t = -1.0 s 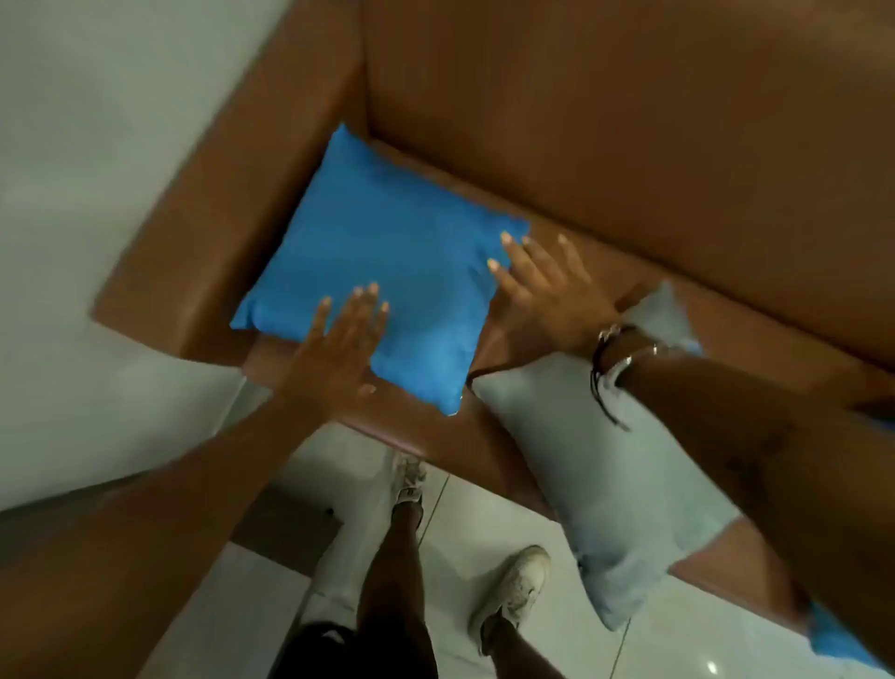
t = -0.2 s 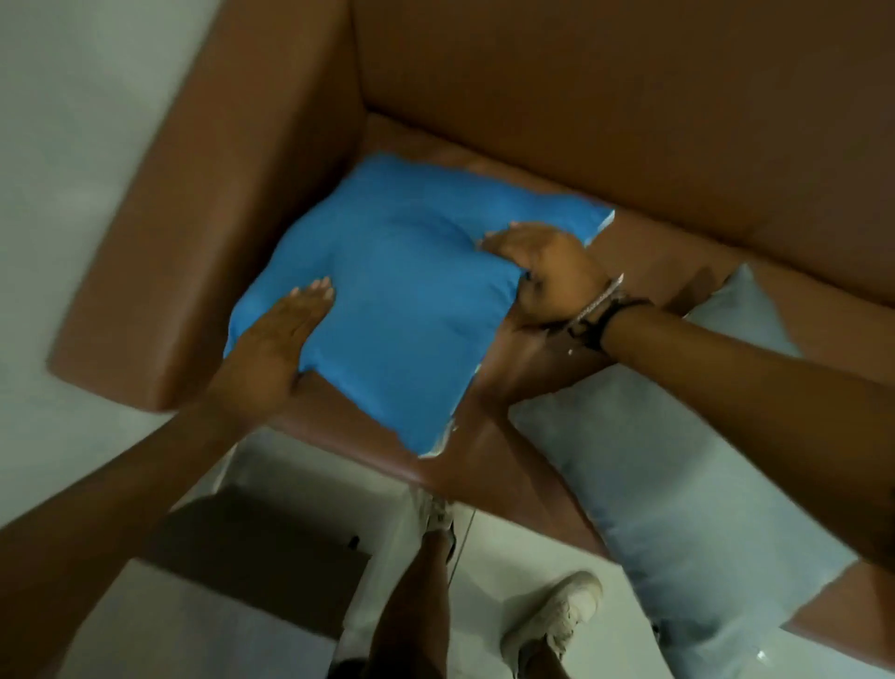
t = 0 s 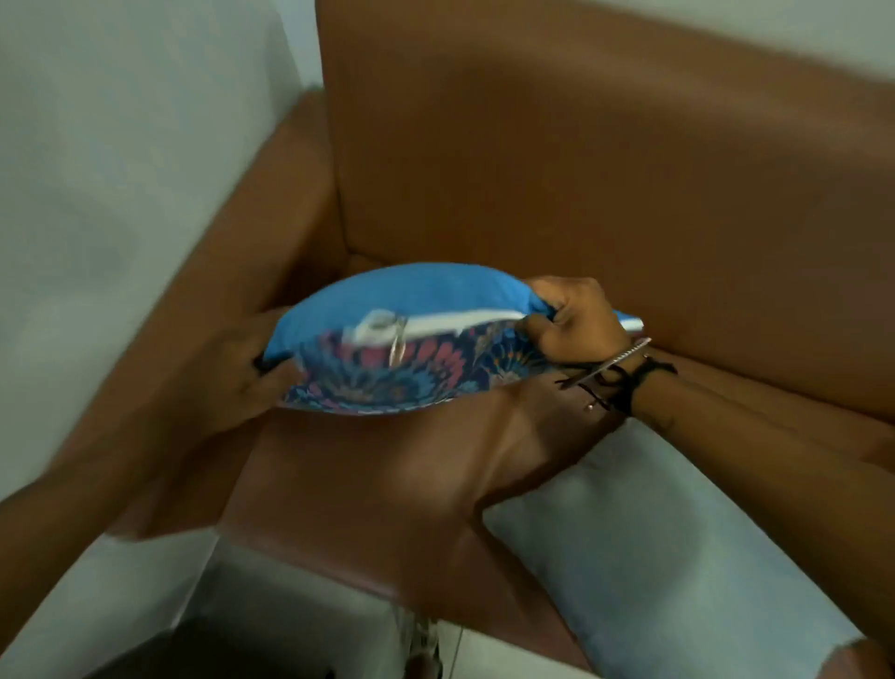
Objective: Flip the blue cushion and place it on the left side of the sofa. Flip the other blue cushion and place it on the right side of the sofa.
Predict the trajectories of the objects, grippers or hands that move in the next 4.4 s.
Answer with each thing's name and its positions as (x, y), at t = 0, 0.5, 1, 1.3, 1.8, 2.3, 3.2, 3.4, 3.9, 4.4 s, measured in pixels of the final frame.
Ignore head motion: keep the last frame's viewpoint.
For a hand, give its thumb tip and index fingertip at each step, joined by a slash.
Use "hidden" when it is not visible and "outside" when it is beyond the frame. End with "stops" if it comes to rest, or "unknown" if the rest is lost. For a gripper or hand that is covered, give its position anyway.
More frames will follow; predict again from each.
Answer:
blue cushion with patterned side: (417, 339) (491, 209) (493, 207) (477, 253) stops
left hand: (316, 336)/(324, 293) (481, 151)/(460, 124) (547, 226)/(496, 151) (822, 517)/(833, 435) outside outside outside outside outside outside/(655, 593)
right hand: (519, 315)/(518, 317) (593, 203)/(596, 210) (681, 226)/(704, 195) outside outside outside outside outside outside outside/(770, 631)

